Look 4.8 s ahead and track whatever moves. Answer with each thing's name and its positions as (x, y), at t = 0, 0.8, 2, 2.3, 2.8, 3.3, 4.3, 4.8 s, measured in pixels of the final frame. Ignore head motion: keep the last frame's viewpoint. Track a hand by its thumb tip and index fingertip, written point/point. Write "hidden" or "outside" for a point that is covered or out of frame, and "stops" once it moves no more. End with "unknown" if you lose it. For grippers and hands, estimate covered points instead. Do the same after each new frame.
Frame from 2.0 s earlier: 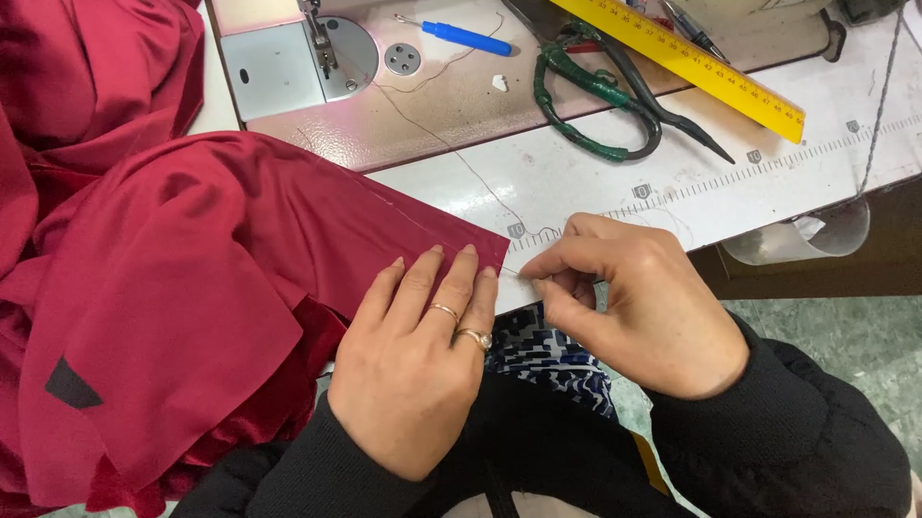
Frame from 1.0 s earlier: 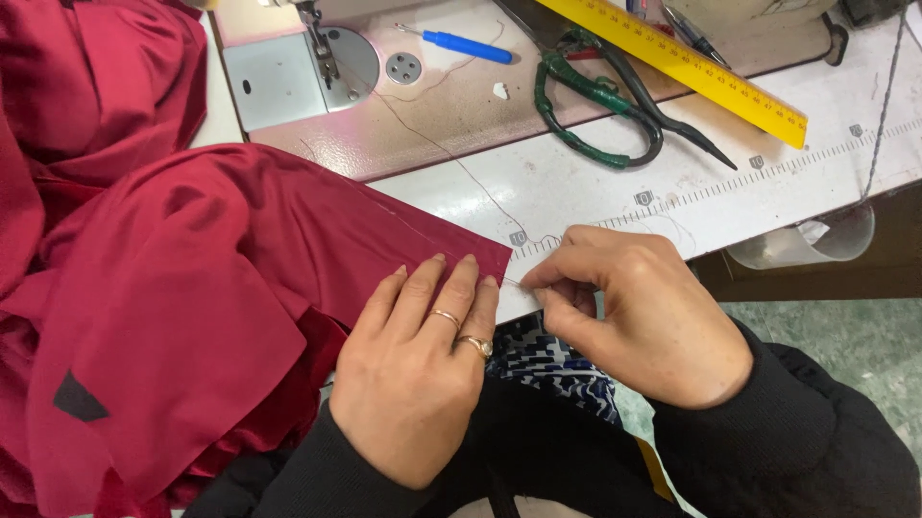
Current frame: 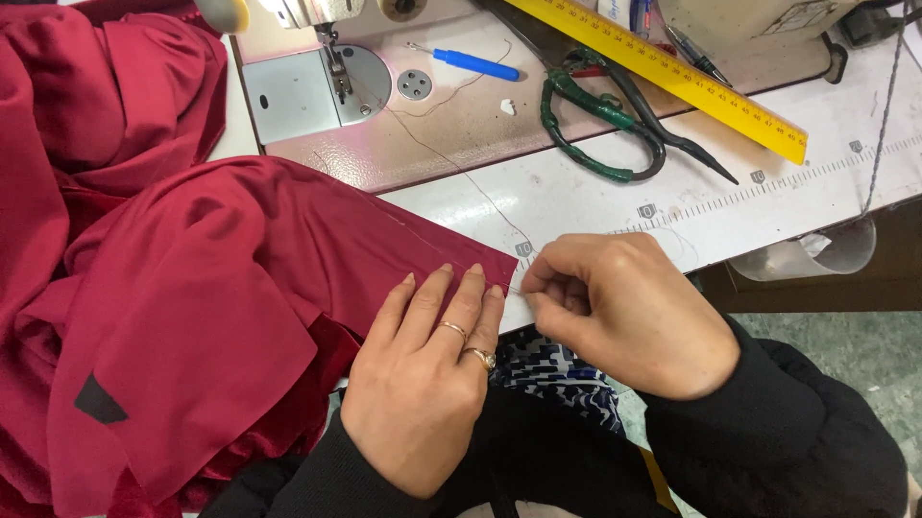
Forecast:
hand sewing needle with white thread: (519, 294) (513, 284) (488, 278) (468, 272) (458, 269) (483, 204) (529, 140) (630, 143)
left hand: (480, 337)/(500, 289) (470, 325)/(485, 274) (465, 329)/(472, 277) stops
right hand: (539, 301)/(533, 308) (535, 298)/(527, 298) (518, 300)/(523, 299) (498, 277)/(504, 265) (488, 280)/(483, 281) (456, 221)/(464, 225) (526, 141)/(525, 150) (646, 150)/(590, 127)

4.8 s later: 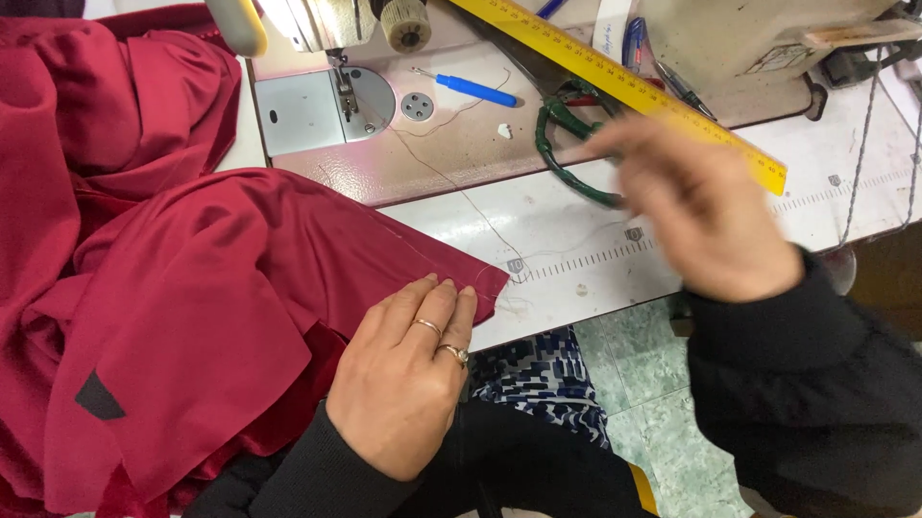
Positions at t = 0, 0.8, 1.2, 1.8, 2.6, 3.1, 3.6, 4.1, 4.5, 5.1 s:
hand sewing needle with white thread: (622, 167) (534, 190) (569, 148) (590, 133) (610, 144) (626, 134) (642, 126) (500, 260) (563, 218) (475, 275)
left hand: (456, 336)/(470, 289) (452, 339)/(469, 290) (449, 340)/(469, 291) (446, 344)/(468, 291) (449, 341)/(469, 290) (441, 341)/(467, 292) (441, 345)/(467, 292) (443, 343)/(467, 291) (506, 372)/(507, 299) (471, 338)/(454, 286)
right hand: (637, 174)/(585, 151) (547, 189)/(554, 199) (587, 141)/(588, 152) (602, 119)/(607, 130) (622, 136)/(623, 146) (641, 125)/(642, 131) (654, 132)/(647, 108) (511, 262)/(504, 257) (570, 200)/(506, 155) (491, 283)/(491, 284)

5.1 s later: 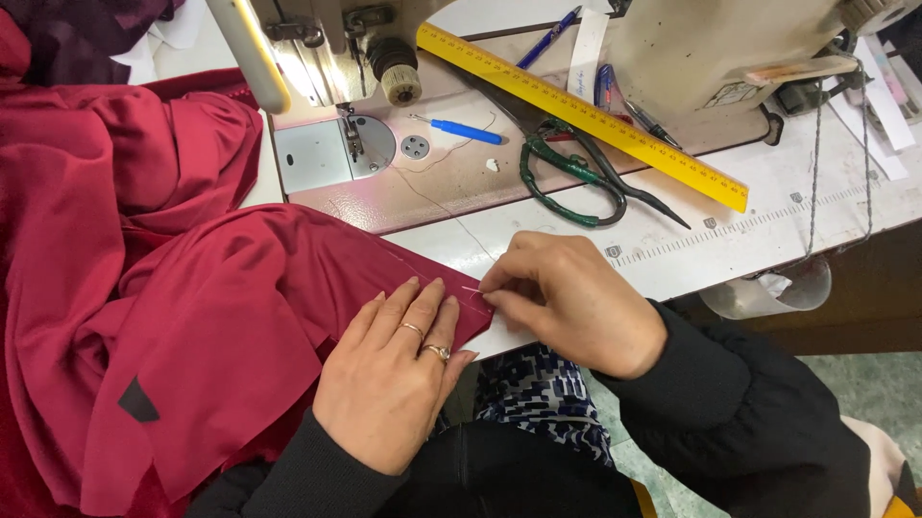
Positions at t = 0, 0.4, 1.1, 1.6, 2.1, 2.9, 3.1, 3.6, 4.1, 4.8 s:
hand sewing needle with white thread: (473, 289) (468, 298) (469, 299) (466, 298) (466, 297) (460, 294) (465, 299) (437, 278) (430, 280) (446, 251)
left hand: (471, 348)/(453, 301) (470, 348)/(459, 307) (472, 355)/(459, 305) (470, 354)/(460, 302) (466, 342)/(435, 282) (470, 340)/(434, 282) (468, 339)/(431, 282) (466, 340)/(433, 283) (465, 336)/(433, 293) (463, 336)/(436, 291)
right hand: (487, 297)/(487, 297) (485, 304)/(488, 308) (494, 312)/(493, 312) (482, 306)/(482, 310) (484, 309)/(480, 306) (472, 304)/(477, 306) (483, 311)/(487, 314) (456, 273)/(468, 265) (447, 286)/(441, 289) (433, 226)/(446, 227)

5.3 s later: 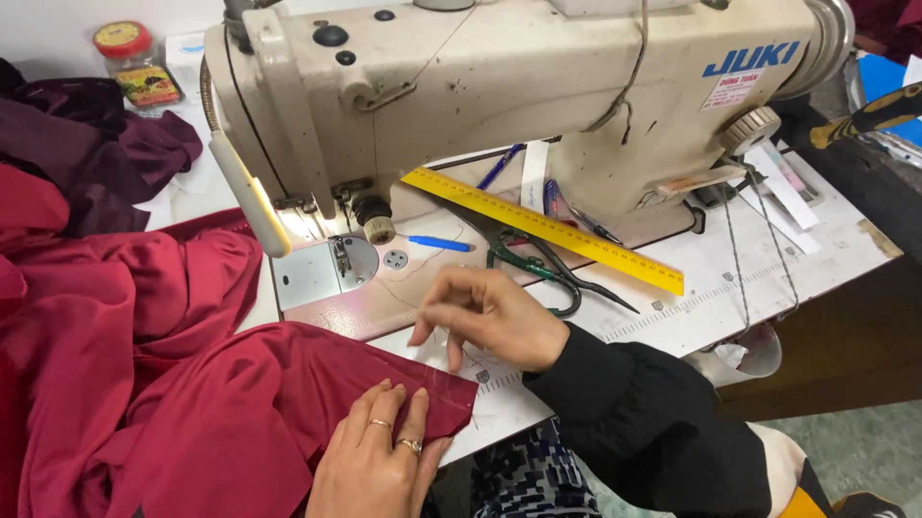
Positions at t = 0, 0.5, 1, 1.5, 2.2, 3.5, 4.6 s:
hand sewing needle with white thread: (428, 319) (504, 249) (597, 190) (677, 176) (458, 348) (499, 282) (475, 382)
crimson satin garment: (245, 439) (254, 450) (250, 432) (255, 406) (247, 452) (244, 455) (356, 431)
left hand: (448, 435)/(420, 392) (451, 431)/(424, 388) (445, 433)/(421, 391) (443, 429)/(419, 394) (450, 434)/(422, 390) (448, 446)/(422, 396) (396, 261)/(393, 247)
right hand: (421, 314)/(429, 326) (507, 250)/(491, 240) (603, 191)/(583, 193) (688, 179)/(659, 175) (459, 350)/(451, 348) (509, 282)/(502, 285) (489, 419)/(459, 402)

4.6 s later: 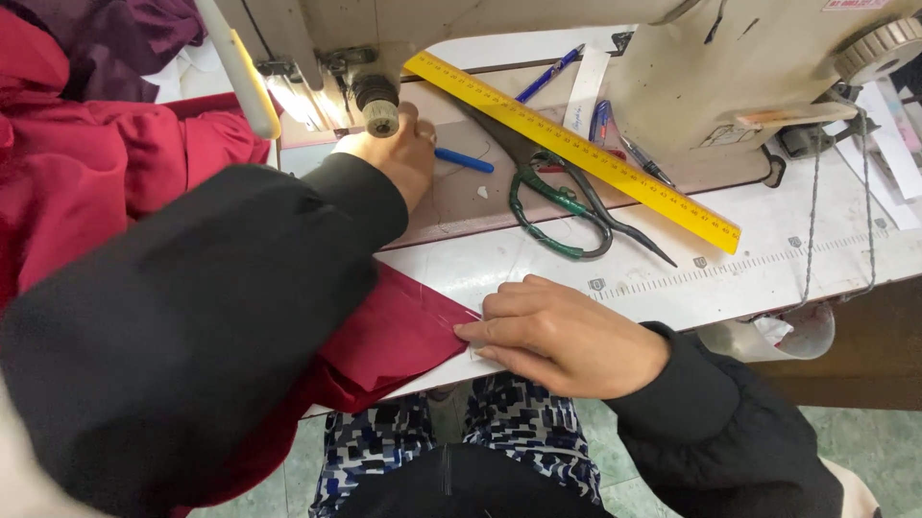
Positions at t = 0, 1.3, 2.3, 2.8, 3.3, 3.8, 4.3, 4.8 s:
hand sewing needle with white thread: (473, 317) (449, 271) (414, 293) stops
crimson satin garment: (339, 345) (227, 346) stops
left hand: (413, 180)/(413, 164) (432, 397)/(404, 297) (416, 381)/(394, 303) (418, 382)/(402, 304) stops
right hand: (481, 356)/(453, 334) (447, 272)/(442, 279) (431, 304)/(434, 308) (431, 305)/(431, 310) (437, 304)/(433, 311) (439, 311)/(435, 318) (439, 315)/(437, 324) (434, 306)/(433, 313)

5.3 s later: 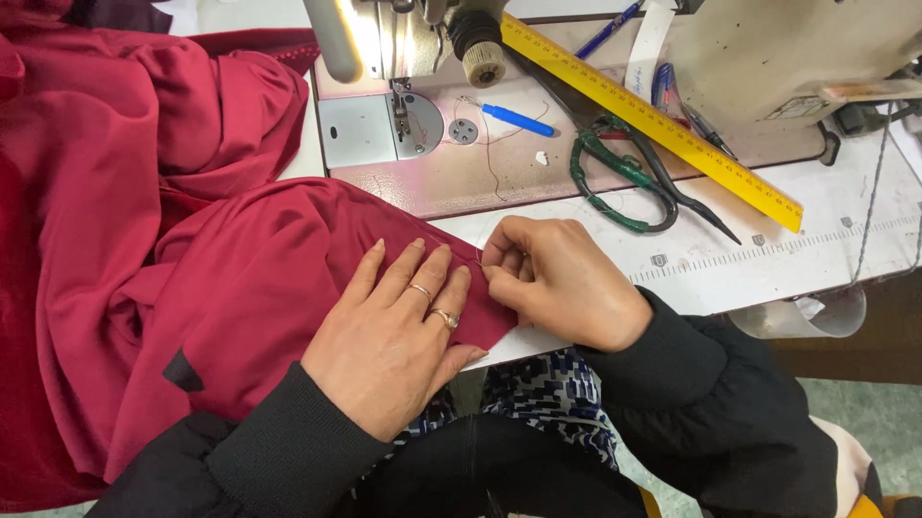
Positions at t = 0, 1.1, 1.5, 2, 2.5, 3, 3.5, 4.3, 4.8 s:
hand sewing needle with white thread: (478, 263) (450, 246) (447, 238) (441, 231) (552, 145) (516, 164) (603, 105) (538, 168) (586, 138)
right hand: (499, 278)/(494, 279) (476, 261)/(482, 269) (462, 247)/(451, 244) (455, 234)/(450, 243) (551, 140)/(556, 132) (519, 172)/(499, 143) (611, 102)/(609, 109) (544, 167)/(547, 175) (606, 136)/(600, 139)

